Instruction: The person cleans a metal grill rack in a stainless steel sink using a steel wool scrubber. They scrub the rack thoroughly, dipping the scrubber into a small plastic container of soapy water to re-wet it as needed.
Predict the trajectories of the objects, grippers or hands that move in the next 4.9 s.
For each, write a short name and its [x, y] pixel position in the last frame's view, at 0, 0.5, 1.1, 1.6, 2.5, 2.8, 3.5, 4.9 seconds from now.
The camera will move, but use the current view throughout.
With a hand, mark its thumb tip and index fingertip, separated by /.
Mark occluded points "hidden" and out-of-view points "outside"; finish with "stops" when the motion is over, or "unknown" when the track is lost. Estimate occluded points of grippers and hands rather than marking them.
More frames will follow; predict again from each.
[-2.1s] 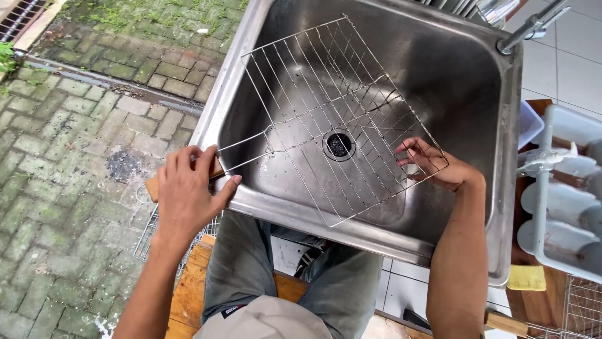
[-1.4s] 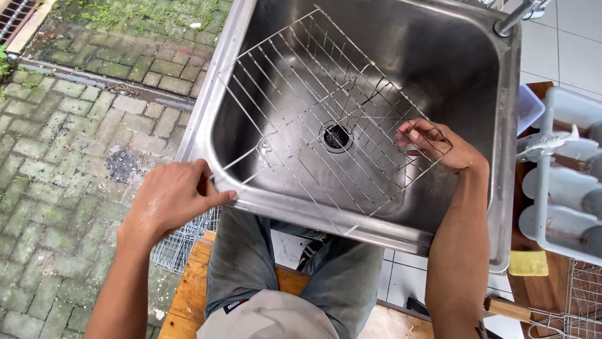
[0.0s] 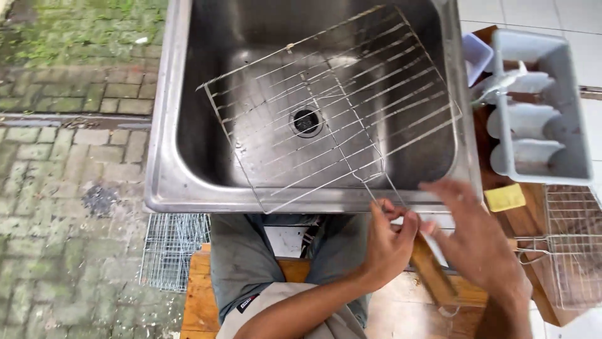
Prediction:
wire grill rack with wooden handle: [334, 111] [363, 108] [357, 102] [366, 117] [384, 112] [370, 101] [380, 90] [396, 115]
left hand: [411, 211]/[396, 213] [354, 283]/[367, 271] [241, 109]/[244, 109] [230, 126]/[243, 120] [311, 98]/[312, 110] [298, 97]/[306, 107] [320, 108]/[321, 116] [338, 111]/[328, 113]
right hand: [421, 220]/[422, 186] [443, 227]/[460, 202] [446, 200]/[458, 169] [473, 185]/[476, 155] [486, 156]/[504, 136] [481, 132]/[497, 110] [464, 171]/[488, 160] [421, 251]/[425, 252]

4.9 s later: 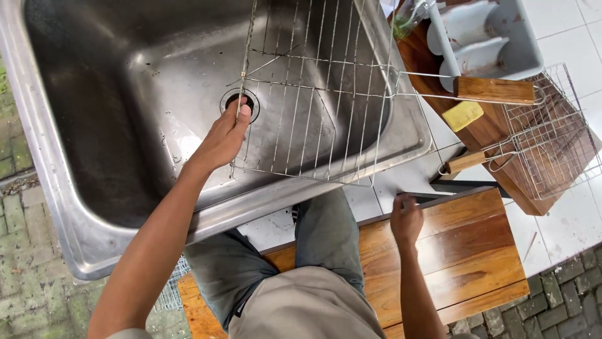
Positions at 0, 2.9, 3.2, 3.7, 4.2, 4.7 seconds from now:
left hand: [246, 102]/[244, 101] [203, 94]/[219, 96] [212, 96]/[224, 104] [215, 90]/[225, 95] [210, 88]/[220, 95] [188, 77]/[194, 77]
right hand: [398, 197]/[402, 196] [509, 96]/[496, 76] [482, 94]/[481, 113] [486, 114]/[477, 110] [387, 206]/[392, 210] [383, 216]/[384, 220]

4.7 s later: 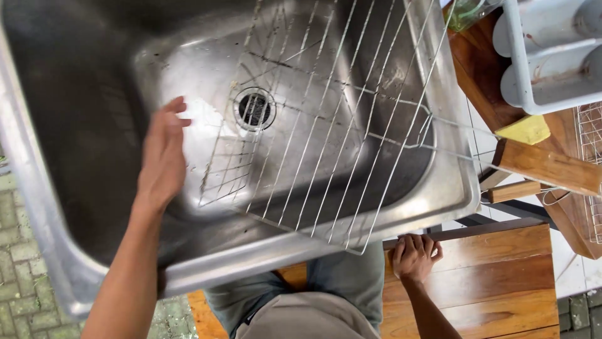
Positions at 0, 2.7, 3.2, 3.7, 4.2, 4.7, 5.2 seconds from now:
small translucent plastic container: hidden outside outside outside [292, 82] [52, 108] [127, 139]
steel wool scrubber: hidden outside outside outside [230, 149] outside [55, 153]
right hand: [401, 246]/[402, 249] [466, 5]/outside outside outside [401, 135]/[423, 117] [140, 139]/[153, 132] [160, 143]/[174, 138]

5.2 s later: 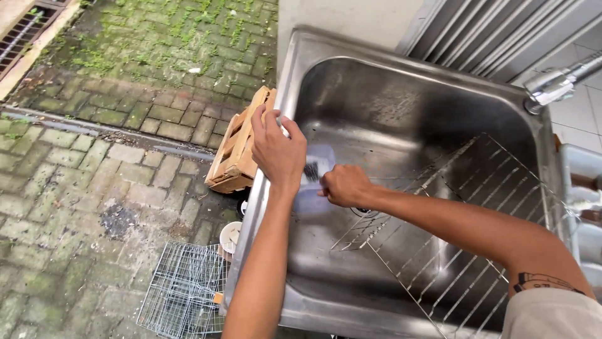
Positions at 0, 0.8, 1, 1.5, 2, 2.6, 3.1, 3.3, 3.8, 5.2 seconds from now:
small translucent plastic container: [313, 179] [328, 151] stops
steel wool scrubber: [311, 171] [315, 139] [311, 139] [317, 158] [317, 154] [317, 159] [321, 160] [321, 160] [324, 161] [439, 146]
left hand: [283, 121]/[280, 115] [271, 116]/[275, 116] [273, 115]/[276, 116] [273, 113]/[276, 117] [275, 113]/[280, 118] [279, 113]/[282, 118] [280, 114]/[285, 119] [280, 115]/[285, 119] [279, 112]/[285, 119] [281, 116]/[290, 111]
right hand: [322, 191]/[331, 193] [319, 179]/[330, 170] [320, 147]/[323, 139] [328, 169]/[325, 163] [327, 168]/[321, 165] [320, 157]/[321, 157] [326, 167]/[325, 162] [326, 168]/[325, 161] [325, 172]/[319, 169] [400, 139]/[392, 133]

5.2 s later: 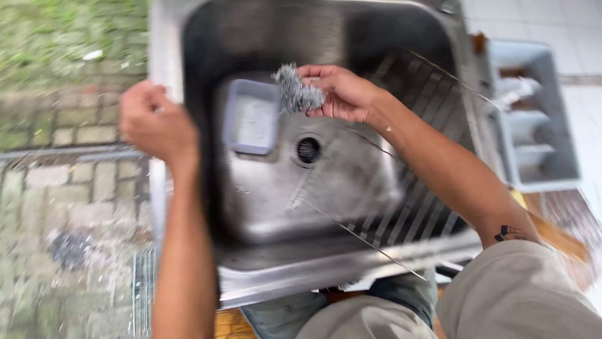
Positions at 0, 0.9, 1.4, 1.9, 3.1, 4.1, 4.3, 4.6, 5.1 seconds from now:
wire grill rack with wooden handle: [400, 160] [400, 160] [398, 157] [399, 156] [414, 154] [401, 151] [405, 154] [405, 159] [402, 158]
steel wool scrubber: [297, 90] [515, 166] [479, 121] [445, 118] [365, 153] [356, 150] [328, 194] [333, 189] [325, 201]
left hand: [150, 95]/[161, 86] [346, 147]/[333, 146] [348, 142]/[342, 164] [335, 133]/[354, 161] [349, 142]/[355, 142] [344, 139]/[350, 144] stops
right hand: [302, 84]/[293, 79] [530, 171]/[514, 171] [511, 116]/[479, 113] [447, 127]/[461, 114] [370, 154]/[365, 151] [364, 147]/[357, 147] [336, 201]/[332, 199] [340, 190]/[337, 186] [327, 211]/[329, 209]

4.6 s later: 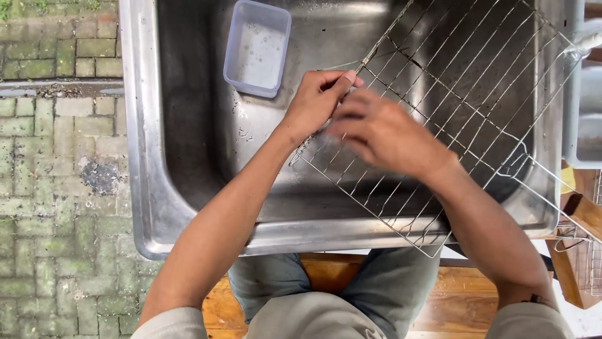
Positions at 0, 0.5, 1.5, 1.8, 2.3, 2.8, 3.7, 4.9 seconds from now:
steel wool scrubber: [329, 139] [317, 153] [409, 71] [418, 62] [388, 91] [356, 138] [356, 125] [341, 132]
left hand: [353, 75]/[363, 84] [349, 77]/[358, 88] [351, 77]/[362, 91] [358, 82]/[366, 95] [360, 84]/[353, 110] [354, 79]/[349, 110] [356, 78]/[345, 112] [349, 70]/[345, 101]
right hand: [338, 140]/[334, 136] [318, 164]/[320, 162] [402, 79]/[407, 61] [409, 76]/[423, 51] [403, 104]/[375, 64] [370, 141]/[352, 134] [375, 129]/[347, 122] [358, 128]/[348, 126]

